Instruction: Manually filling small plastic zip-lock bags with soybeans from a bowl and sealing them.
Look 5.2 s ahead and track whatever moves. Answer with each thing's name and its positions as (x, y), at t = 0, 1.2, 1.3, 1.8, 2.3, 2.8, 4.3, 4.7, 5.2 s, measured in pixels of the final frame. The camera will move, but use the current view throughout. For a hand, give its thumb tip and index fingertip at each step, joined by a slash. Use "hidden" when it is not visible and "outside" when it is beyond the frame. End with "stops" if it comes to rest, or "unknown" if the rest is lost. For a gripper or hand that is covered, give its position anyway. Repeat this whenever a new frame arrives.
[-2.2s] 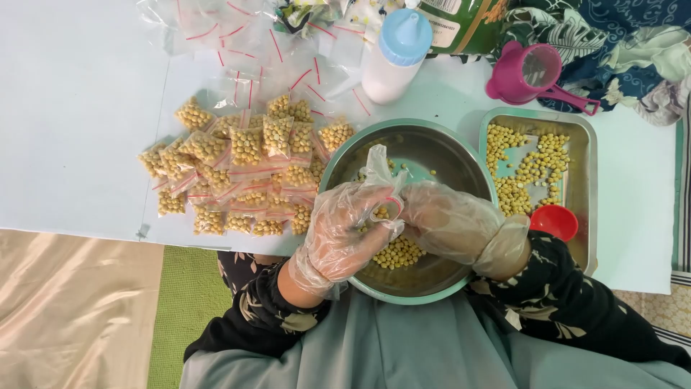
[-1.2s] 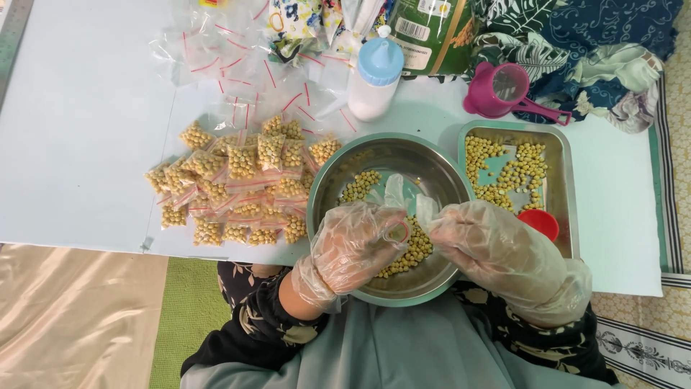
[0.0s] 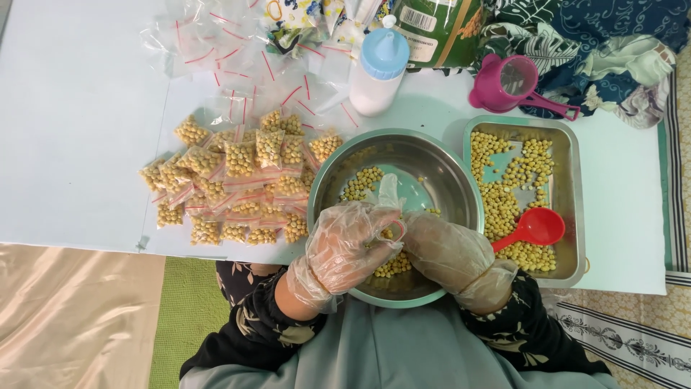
small zip-lock bag filled with soybeans: (391, 231) (401, 240) (400, 241) (392, 236) (396, 237) (401, 241) stops
left hand: (400, 232)/(408, 208) (400, 245)/(416, 221) (405, 247)/(417, 224) (407, 233)/(411, 211) (405, 240)/(415, 219) (404, 245)/(414, 220) (404, 244)/(413, 223) (408, 240)/(417, 216) (417, 238)/(410, 215)
right hand: (402, 252)/(403, 220) (424, 237)/(428, 230) (427, 237)/(434, 237) (392, 267)/(394, 230) (413, 246)/(414, 236) (426, 240)/(424, 244) (414, 248)/(416, 223) (430, 237)/(428, 232) (408, 244)/(417, 247)

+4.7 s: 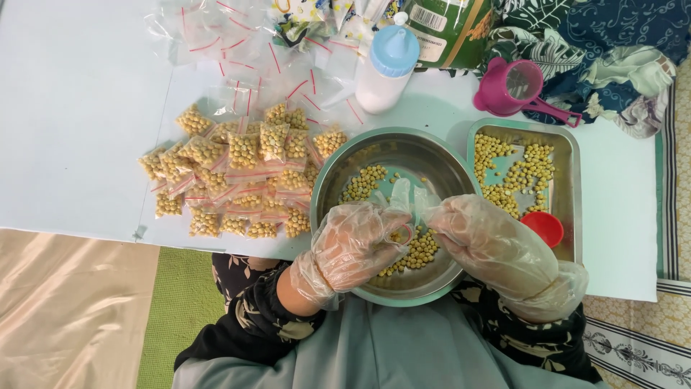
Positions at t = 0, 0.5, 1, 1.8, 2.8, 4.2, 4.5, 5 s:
left hand: (407, 235)/(417, 212) (416, 233)/(409, 210) (403, 248)/(413, 222) (410, 240)/(412, 224) (404, 240)/(411, 215) (400, 241)/(405, 222) (402, 234)/(407, 220) (399, 240)/(411, 223)
right hand: (428, 233)/(425, 228) (408, 239)/(416, 242) (395, 237)/(405, 244) (424, 239)/(403, 232) (394, 254)/(401, 226) (415, 242)/(409, 238) (420, 240)/(411, 237) (404, 237)/(388, 226)

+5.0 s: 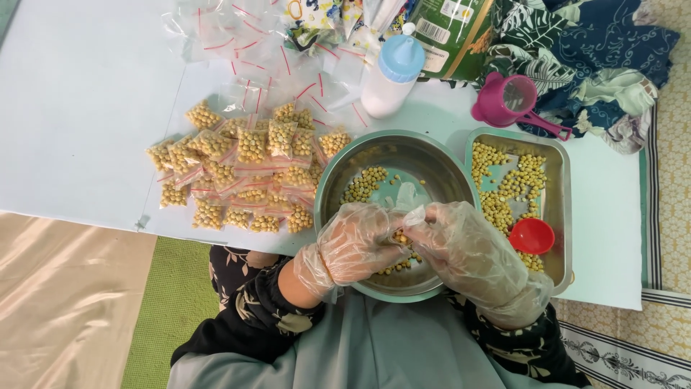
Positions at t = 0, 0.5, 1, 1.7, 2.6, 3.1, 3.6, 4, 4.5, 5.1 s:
small zip-lock bag filled with soybeans: (402, 236) (414, 227) (399, 227) (408, 209) (431, 185) (436, 188) (429, 193) (424, 193) (421, 195) (420, 201)
left hand: (402, 244)/(415, 227) (392, 229)/(397, 199) (404, 246)/(412, 208) (411, 230)/(411, 207) (436, 192)/(438, 201) (440, 191)/(441, 186) (440, 187)/(443, 184) (430, 190)/(425, 189) (422, 195)/(430, 195) (417, 203)/(425, 198)
right hand: (408, 239)/(393, 228) (423, 215)/(433, 219) (406, 230)/(417, 226) (423, 216)/(431, 197) (423, 193)/(439, 180) (428, 187)/(444, 179) (420, 202)/(433, 193) (425, 198)/(432, 183) (420, 194)/(428, 187) (423, 195)/(425, 184)

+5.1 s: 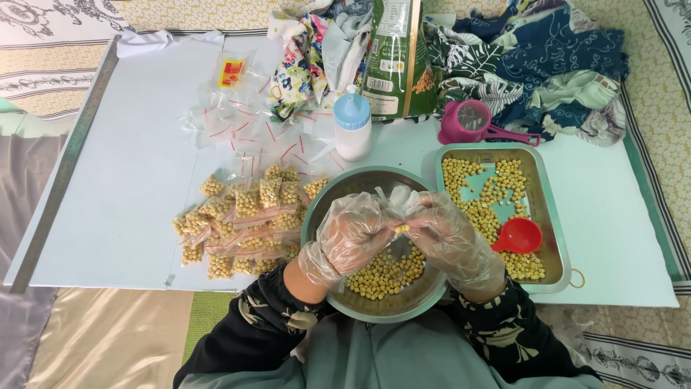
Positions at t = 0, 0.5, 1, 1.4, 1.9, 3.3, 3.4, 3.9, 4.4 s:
small zip-lock bag filled with soybeans: (402, 228) (398, 229) (397, 227) (397, 228) (398, 236) (388, 249) stops
left hand: (395, 228)/(401, 224) (391, 225)/(396, 221) (391, 226)/(398, 226) (389, 224)/(395, 225) (385, 229)/(393, 226) (374, 243)/(379, 244) (372, 239)/(376, 239) (376, 243)/(377, 242) (378, 245)/(380, 243)
right hand: (408, 223)/(406, 213) (408, 234)/(408, 219) (403, 232)/(404, 220) (404, 226)/(401, 217) (409, 234)/(411, 225) (396, 243)/(396, 237) (403, 245)/(403, 235) (402, 244)/(401, 232) (400, 251)/(399, 240)

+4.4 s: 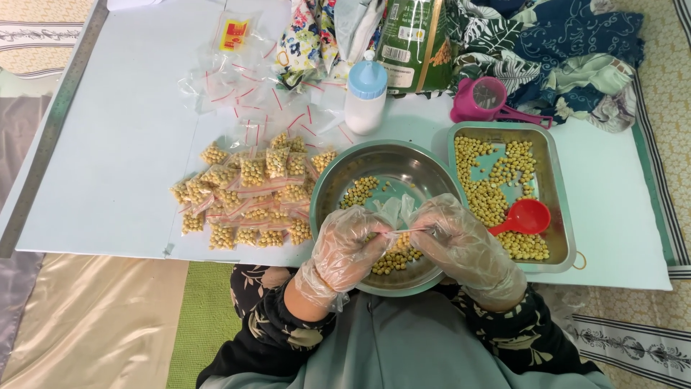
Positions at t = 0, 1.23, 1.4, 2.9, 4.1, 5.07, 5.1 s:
small zip-lock bag filled with soybeans: (402, 239) (403, 237) (403, 238) (401, 235) (385, 258) (361, 266) (362, 266)
left hand: (388, 232)/(390, 230) (396, 220)/(392, 233) (387, 242)/(388, 239) (392, 236)/(390, 228) (383, 254)/(382, 246) (355, 269)/(351, 266) (354, 269)/(351, 266)
right hand: (409, 238)/(408, 227) (419, 235)/(420, 220) (418, 230)/(417, 223) (418, 235)/(412, 228) (412, 257)/(410, 247) (395, 275)/(388, 266) (397, 276)/(389, 266)

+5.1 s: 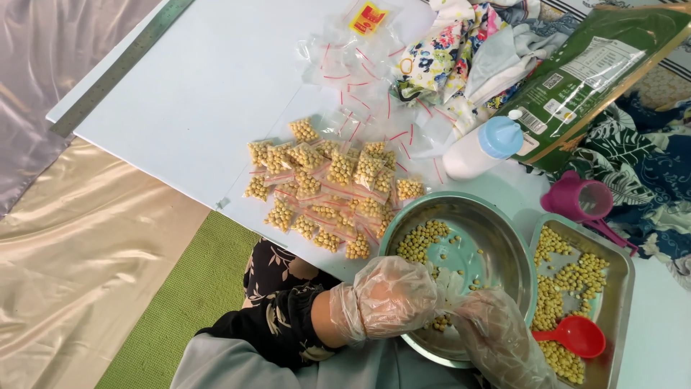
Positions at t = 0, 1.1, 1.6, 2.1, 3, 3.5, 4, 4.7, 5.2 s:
small zip-lock bag filled with soybeans: (446, 303) (438, 292) (425, 213) (400, 153) stops
empty clear zip-lock bag: hidden hidden hidden hidden (438, 171) (486, 254) (482, 302) (500, 303) (495, 319)
left hand: (427, 298)/(425, 294) (417, 286)/(419, 280) (397, 235)/(396, 220) (400, 242)/(403, 228) (430, 260)/(435, 240) (459, 297)/(475, 277) (464, 307)/(469, 303) (481, 317)/(499, 287) (459, 333)/(490, 285)
right hand: (455, 320)/(457, 310) (454, 320)/(459, 281) (455, 229)/(443, 215) (433, 210)/(416, 193) (450, 184)/(451, 178) (501, 283)/(508, 283) (473, 337)/(500, 327) (473, 318)/(525, 287) (482, 342)/(532, 308)

